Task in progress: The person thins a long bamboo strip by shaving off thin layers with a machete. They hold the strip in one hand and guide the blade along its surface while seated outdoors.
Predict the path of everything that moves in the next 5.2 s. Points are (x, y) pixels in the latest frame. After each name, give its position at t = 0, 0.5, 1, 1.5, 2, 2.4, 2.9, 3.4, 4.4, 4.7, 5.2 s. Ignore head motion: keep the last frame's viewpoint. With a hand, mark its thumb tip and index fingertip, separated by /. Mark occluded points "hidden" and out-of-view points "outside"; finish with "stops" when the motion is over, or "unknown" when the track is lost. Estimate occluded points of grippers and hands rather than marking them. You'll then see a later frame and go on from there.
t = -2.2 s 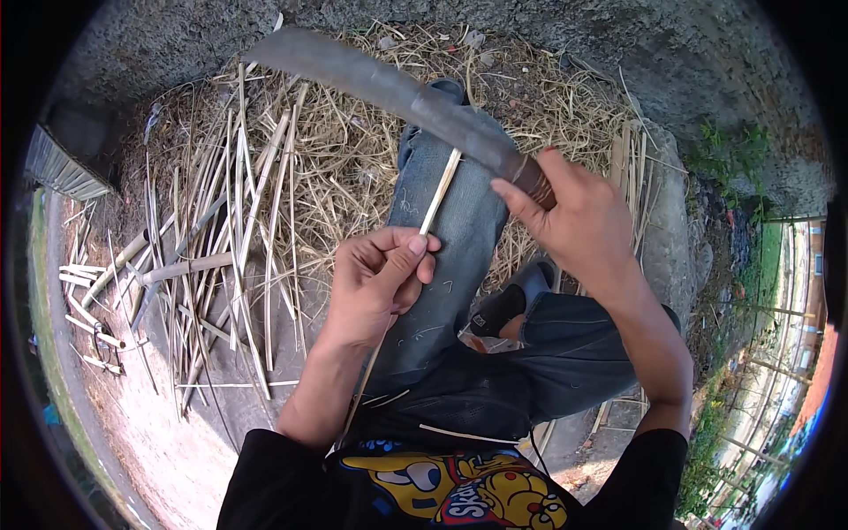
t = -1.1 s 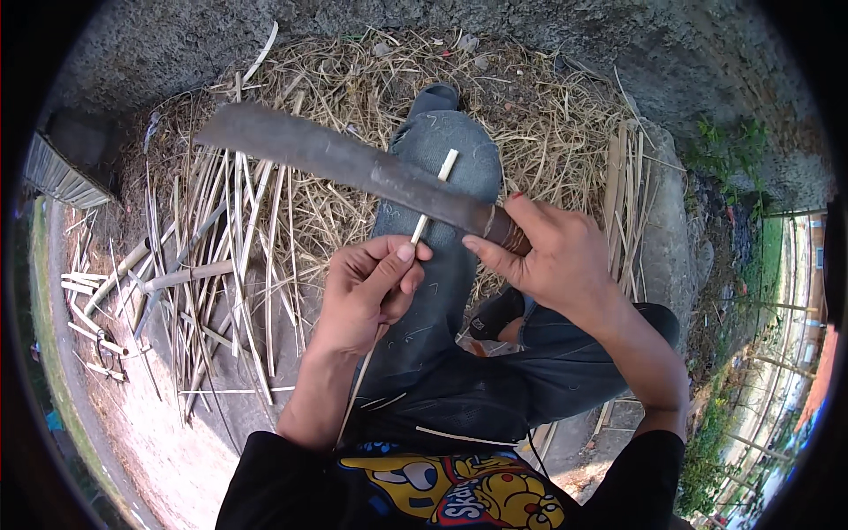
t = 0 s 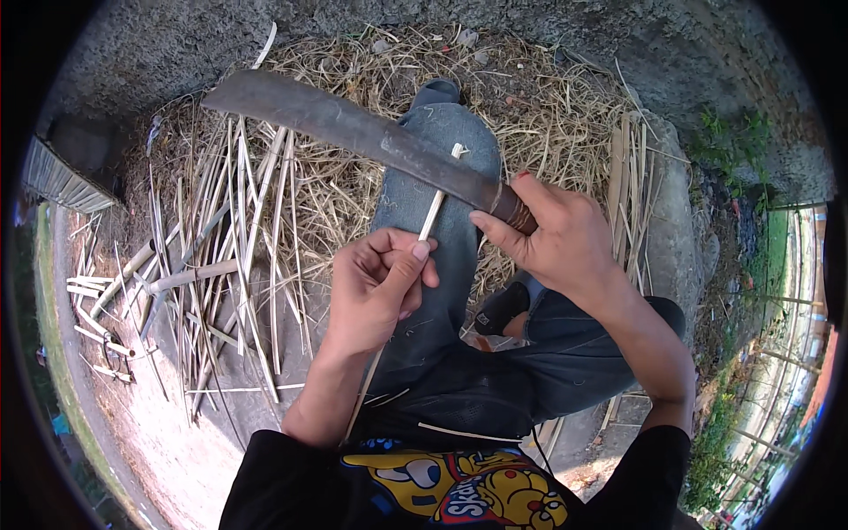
machete with brown wooden handle: (382, 139) (381, 141) (377, 158) (375, 180) (389, 124) (374, 172) (382, 164) (381, 157) (394, 102) (379, 129) (387, 149)
long thin pale bamboo strip: (398, 302) (397, 306) (397, 305) (398, 304) (399, 312) (400, 306) (392, 309) (394, 295) (403, 295) (397, 297) (411, 285)
left hand: (420, 240)/(430, 244) (422, 241)/(429, 246) (422, 239)/(431, 246) (421, 240)/(426, 247) (429, 244)/(430, 249) (428, 239)/(430, 243) (425, 243)/(424, 249) (415, 257)/(420, 244) (422, 254)/(428, 259) (413, 257)/(419, 261) (433, 250)/(437, 246)
right hand: (470, 236)/(513, 201) (470, 232)/(510, 199) (477, 238)/(518, 214) (479, 255)/(518, 226) (486, 201)/(531, 185) (478, 248)/(519, 223) (482, 251)/(522, 223) (472, 244)/(513, 215) (482, 208)/(522, 195) (476, 213)/(518, 193) (482, 240)/(519, 229)

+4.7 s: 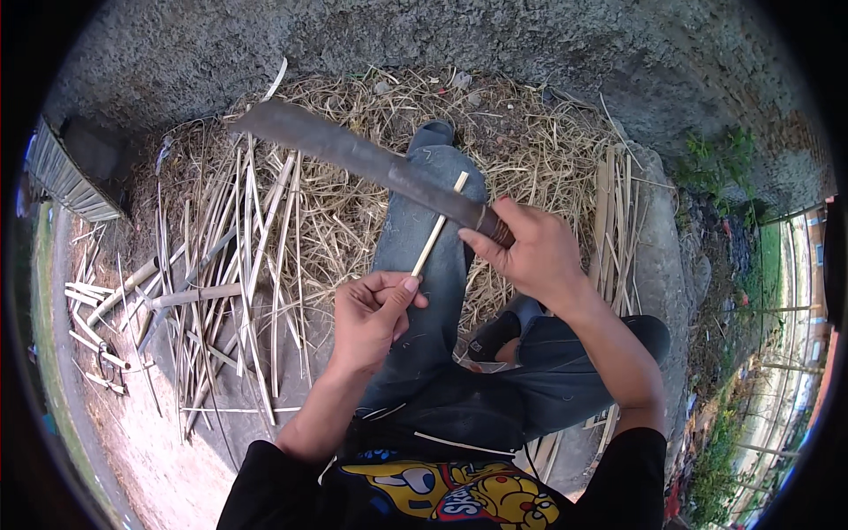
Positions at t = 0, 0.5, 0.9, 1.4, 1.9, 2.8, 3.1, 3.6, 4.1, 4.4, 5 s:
machete with brown wooden handle: (386, 168) (392, 185) (396, 174) (369, 214) (382, 197) (361, 221) (430, 138) (457, 113) (412, 171) (401, 197) (375, 214)
long thin pale bamboo strip: (396, 313) (409, 301) (390, 311) (407, 297) (413, 296) (418, 290) (416, 294) (414, 290) (423, 292) (424, 295) (421, 287)
left hand: (411, 278)/(416, 282) (428, 271)/(431, 269) (372, 343)/(383, 344) (383, 330)/(400, 341) (396, 331)/(412, 334) (400, 315)/(417, 324) (396, 321)/(413, 332) (390, 319)/(406, 336) (400, 320)/(415, 334) (403, 324)/(417, 336) (404, 312)/(418, 324)
right hand: (464, 240)/(501, 224) (470, 263)/(503, 255) (463, 262)/(496, 255) (441, 304)/(475, 278) (454, 282)/(489, 261) (445, 291)/(479, 262) (477, 245)/(509, 225) (489, 224)/(519, 219) (467, 274)/(501, 255) (465, 282)/(499, 258) (459, 277)/(491, 255)

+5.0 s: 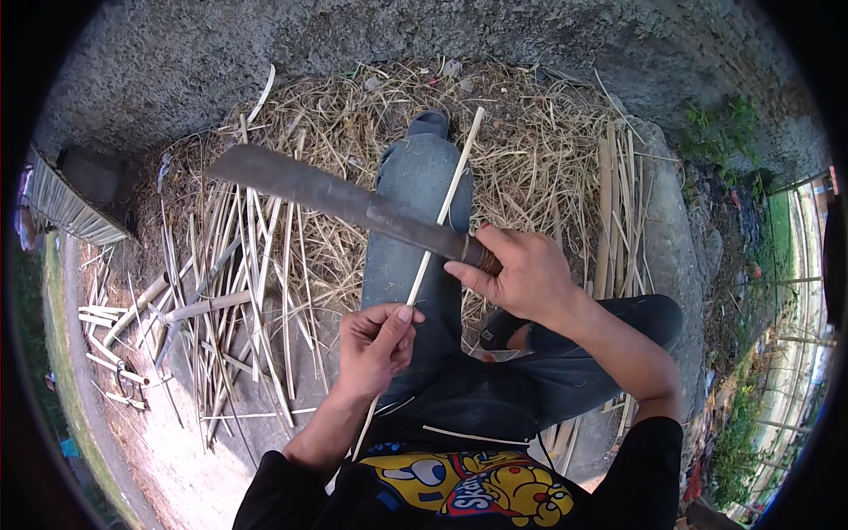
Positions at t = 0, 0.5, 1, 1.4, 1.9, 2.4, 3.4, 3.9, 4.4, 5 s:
machete with brown wooden handle: (364, 208) (340, 238) (345, 304) (346, 295) (359, 200) (456, 94) (438, 134) (330, 321) (502, 57) (381, 147)
long thin pale bamboo strip: (419, 278) (398, 267) (402, 261) (406, 263) (400, 260) (384, 259) (359, 240) (407, 216) (404, 206) (420, 220)
left hand: (403, 306)/(419, 316) (372, 299)/(389, 315) (377, 304)/(394, 317) (384, 304)/(403, 314) (379, 307)/(397, 314) (362, 288)/(374, 302) (289, 403)/(297, 406) (342, 358)/(340, 350) (333, 363)/(331, 357) (335, 368)/(336, 362)
right hand: (457, 265)/(490, 239) (443, 282)/(475, 251) (438, 319)/(472, 287) (436, 315)/(472, 281) (450, 247)/(487, 227) (516, 185)/(523, 208) (484, 203)/(504, 210) (419, 343)/(451, 305) (532, 119)/(551, 143) (459, 218)/(494, 207)

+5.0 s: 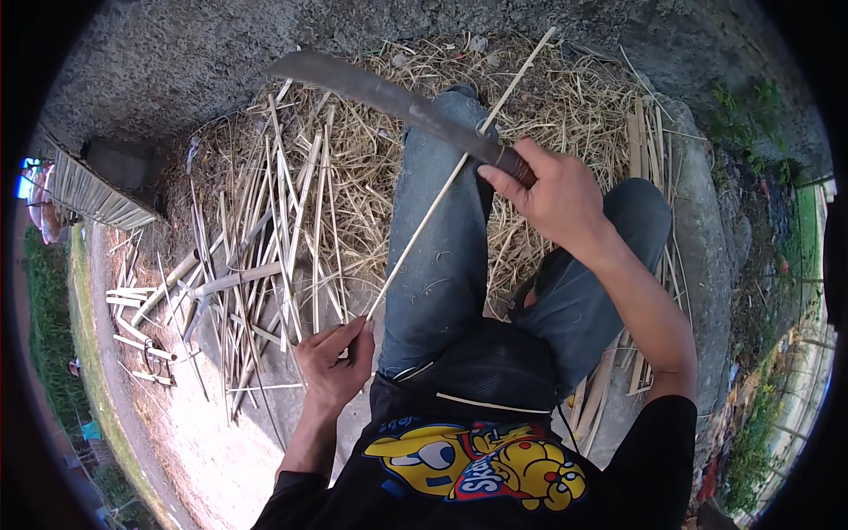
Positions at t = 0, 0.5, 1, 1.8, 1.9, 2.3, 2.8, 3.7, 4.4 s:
machete with brown wooden handle: (412, 109) (402, 125) (455, 55) (473, 16) (497, 9) (382, 162) (565, 7) (389, 136) (374, 190)
long thin pale bamboo strip: (450, 180) (443, 168) (435, 183) (429, 192) (432, 190) (442, 183) (428, 188) (440, 194) (438, 182)
left hand: (363, 324)/(364, 317) (380, 287)/(388, 295) (373, 298)/(383, 317) (358, 314)/(366, 331) unknown
right hand: (488, 174)/(522, 167) (477, 189)/(514, 186) (502, 128)/(534, 136) (523, 83)/(555, 103) (537, 64)/(563, 91) (466, 190)/(507, 169) (583, 42)/(602, 77) (467, 211)/(506, 197) (469, 218)/(507, 195)

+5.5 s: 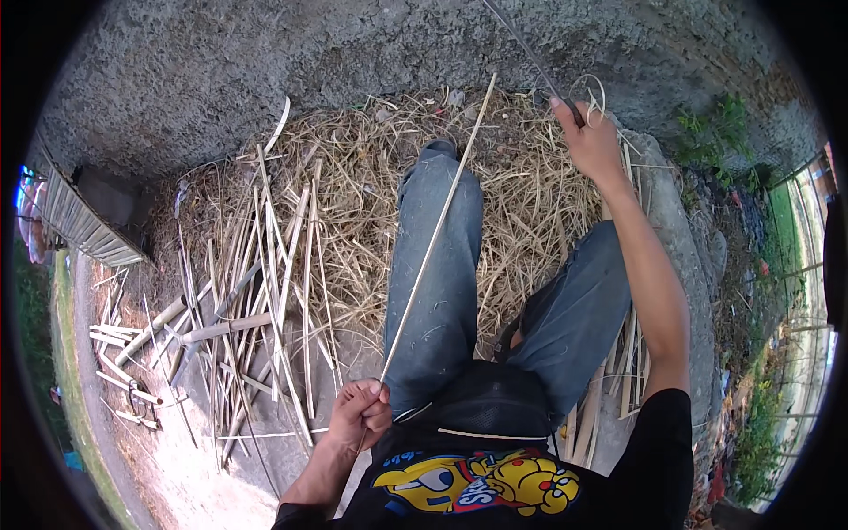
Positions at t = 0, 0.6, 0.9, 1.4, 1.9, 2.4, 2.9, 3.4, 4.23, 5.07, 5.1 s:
machete with brown wooden handle: (530, 57) (386, 225) (369, 285) (387, 197) (510, 57) (363, 276) (371, 275) (437, 120) (500, 85) (505, 102) (506, 102)
left hand: (371, 382)/(382, 400) (390, 359)/(403, 372) (389, 357)/(403, 373) (381, 367)/(393, 384) (370, 380)/(382, 398) (384, 352)/(394, 376) (383, 353)/(394, 379) (375, 364)/(384, 389) (372, 370)/(382, 392) unknown
right hand: (548, 104)/(566, 132) (466, 279)/(493, 251) (459, 293)/(487, 260) (473, 221)/(503, 203) (536, 111)/(554, 134) (454, 301)/(480, 265) (459, 295)/(485, 264) (497, 172)/(523, 177) (480, 168)/(501, 181) (471, 201)/(489, 194) (470, 201)/(489, 195)

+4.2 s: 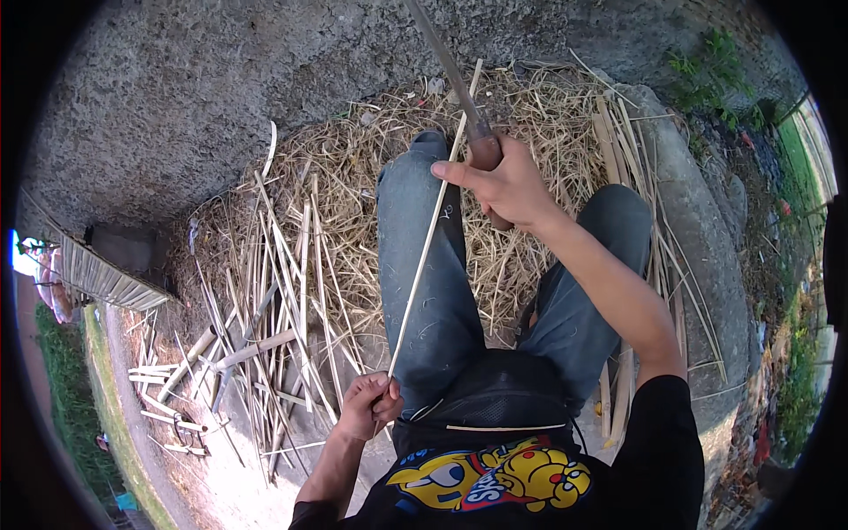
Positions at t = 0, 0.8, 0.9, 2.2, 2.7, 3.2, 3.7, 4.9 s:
machete with brown wooden handle: (450, 69) (460, 85) (460, 85) (437, 92) (442, 80) (463, 52) (486, 31) outside
long thin pale bamboo strip: (429, 241) hidden hidden (452, 249) (438, 268) (442, 274) (452, 256) (363, 221)
right hand: (446, 159)/(476, 167) (444, 193)/(464, 183) (443, 195)/(464, 183) (457, 198)/(469, 182) (431, 244)/(443, 219) (435, 246)/(455, 222) (442, 230)/(464, 213) (555, 49)/(580, 70)

